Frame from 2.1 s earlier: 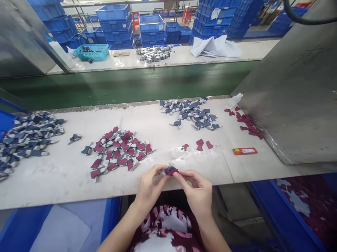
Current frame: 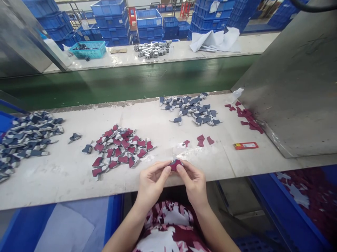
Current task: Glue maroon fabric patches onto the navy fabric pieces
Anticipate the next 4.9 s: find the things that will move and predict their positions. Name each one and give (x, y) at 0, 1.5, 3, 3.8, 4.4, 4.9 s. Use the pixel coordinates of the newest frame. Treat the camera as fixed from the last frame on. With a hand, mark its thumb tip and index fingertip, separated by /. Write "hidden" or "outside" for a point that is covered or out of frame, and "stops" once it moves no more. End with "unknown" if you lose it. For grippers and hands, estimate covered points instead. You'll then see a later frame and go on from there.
navy and white fabric piece: (174, 164) (173, 164) (173, 169) (180, 169) (162, 161) (165, 163)
maroon fabric patch: (175, 166) (174, 165) (177, 171) (193, 168) hidden hidden
maroon fabric patch: (210, 141) (210, 141) (210, 141) (210, 141) (210, 141) (202, 154)
left hand: (174, 168)/(174, 163) (175, 169)/(170, 162) (174, 170)/(178, 169) (178, 170)/(181, 165) (163, 161)/(161, 156) (166, 164)/(165, 158)
right hand: (177, 166)/(172, 162) (175, 168)/(169, 159) (184, 178)/(174, 172) (199, 171)/(193, 174) (225, 134)/(228, 130) (204, 153)/(202, 151)

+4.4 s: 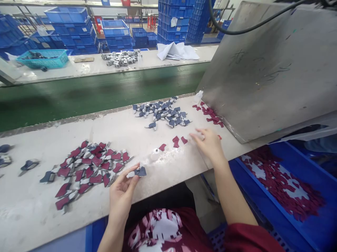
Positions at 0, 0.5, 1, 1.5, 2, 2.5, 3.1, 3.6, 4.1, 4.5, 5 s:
navy and white fabric piece: (138, 172) (140, 174) (147, 178) (149, 178) (147, 178) (146, 180) (146, 179) (144, 188) (142, 190) (125, 188) hidden
maroon fabric patch: (184, 140) (174, 157) (151, 181) (154, 181) (150, 182) (149, 184) (148, 181) (145, 185) (142, 187) (126, 187) hidden
pile of maroon-patched pieces: (90, 170) (90, 170) (90, 170) (90, 170) (90, 170) (90, 170) (90, 170) (90, 170) (90, 170) (90, 170) (85, 175)
left hand: (139, 172)/(138, 167) (140, 175)/(141, 168) (149, 181)/(150, 174) (149, 181)/(148, 174) (152, 182)/(150, 173) (150, 185)/(147, 176) (147, 183)/(148, 173) (145, 188)/(150, 183) (142, 189)/(147, 187) (125, 187)/(133, 179) (97, 148)/(106, 143)
right hand: (195, 132)/(197, 129) (176, 156)/(175, 153) (155, 178)/(156, 179) (156, 179)/(155, 173) (155, 180)/(152, 174) (153, 178)/(149, 173) (151, 177)/(148, 171) (148, 186)/(148, 189) (143, 190)/(141, 185) (130, 190)/(122, 178) (103, 190)/(107, 149)

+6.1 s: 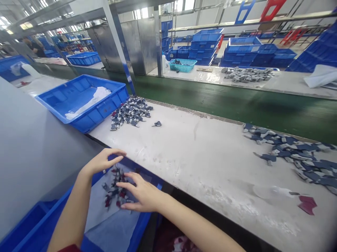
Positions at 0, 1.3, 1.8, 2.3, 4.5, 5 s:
pile of maroon-patched pieces: (116, 188) (173, 176) stops
translucent glue bottle: (271, 193) (271, 193) (284, 217) (294, 240) hidden (293, 224)
navy and white fabric piece: hidden hidden (247, 125) (228, 165) hidden (231, 177)
left hand: (125, 155)/(128, 155) (185, 108)/(180, 97) (244, 130)/(249, 125) (226, 156)/(226, 160) (319, 120)/(319, 121) (225, 174)/(228, 174)
right hand: (121, 211)/(117, 183) (246, 192)/(250, 183) (267, 205)/(292, 207) (273, 223)/(297, 227) unknown

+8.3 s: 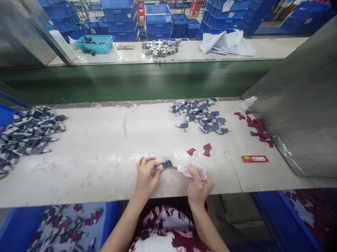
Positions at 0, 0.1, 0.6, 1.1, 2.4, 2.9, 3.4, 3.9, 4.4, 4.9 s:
translucent glue bottle: (193, 172) (195, 172) (186, 152) (173, 149) stops
navy and white fabric piece: (165, 165) (166, 164) (164, 163) (158, 158) (172, 171) (174, 172) (178, 175) (183, 186) (182, 183) (183, 180)
maroon fabric patch: (207, 153) (207, 153) (207, 153) (205, 151) (175, 173) (173, 175) (178, 179) (183, 190) (183, 189) (181, 185)
left hand: (161, 166)/(162, 165) (161, 166)/(162, 165) (160, 164)/(160, 163) (155, 161)/(153, 159) (170, 174)/(171, 168) (174, 177)/(173, 171) (176, 180)/(172, 167) (177, 190)/(181, 184) (177, 187)/(178, 181) (176, 186)/(180, 179)
right hand: (190, 165)/(189, 168) (191, 165)/(190, 169) (180, 156)/(189, 154) (186, 150)/(199, 146) (182, 174)/(175, 173) (178, 175)/(180, 171) (183, 179)/(179, 172) (184, 189)/(184, 184) (185, 184)/(181, 178) (183, 180)/(179, 173)

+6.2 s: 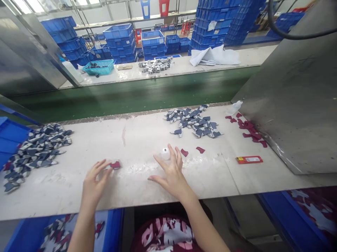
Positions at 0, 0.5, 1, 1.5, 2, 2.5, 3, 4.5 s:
translucent glue bottle: (165, 153) (205, 180) (222, 183) (196, 182) (197, 182) (196, 181) (187, 176) (194, 175)
maroon fabric patch: (115, 165) (109, 162) stops
navy and white fabric piece: (177, 132) (177, 132) (171, 153) (162, 170) (164, 169) (166, 173) stops
left hand: (111, 167)/(111, 163) (169, 141)/(173, 135) (165, 154)/(168, 153) (160, 173)/(158, 168) (161, 172)/(164, 170) stops
right hand: (151, 177)/(153, 158) (189, 178)/(199, 166) (216, 178)/(208, 169) (188, 180)/(188, 175) (192, 179)/(188, 174) (189, 177)/(187, 174) (180, 171)/(180, 171) (189, 168)/(188, 174)

